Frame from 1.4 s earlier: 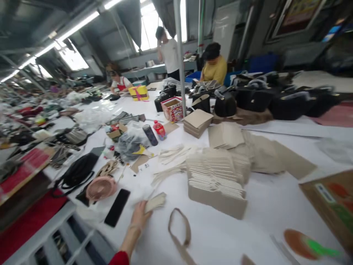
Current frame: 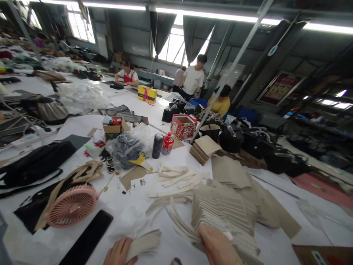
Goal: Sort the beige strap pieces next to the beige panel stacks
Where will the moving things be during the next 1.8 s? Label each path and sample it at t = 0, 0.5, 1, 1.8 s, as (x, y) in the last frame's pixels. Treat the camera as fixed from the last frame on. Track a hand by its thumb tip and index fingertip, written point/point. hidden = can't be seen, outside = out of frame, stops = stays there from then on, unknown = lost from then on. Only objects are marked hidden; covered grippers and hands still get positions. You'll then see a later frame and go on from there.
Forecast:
stack of short beige strap pieces: (145, 244) (144, 241) (144, 238) (207, 250)
bunch of thin beige strips: (174, 206) (160, 203) (177, 169) (194, 172)
right hand: (204, 246)/(197, 240) (170, 205)/(169, 193) (168, 174)/(167, 167) (208, 253)/(199, 236)

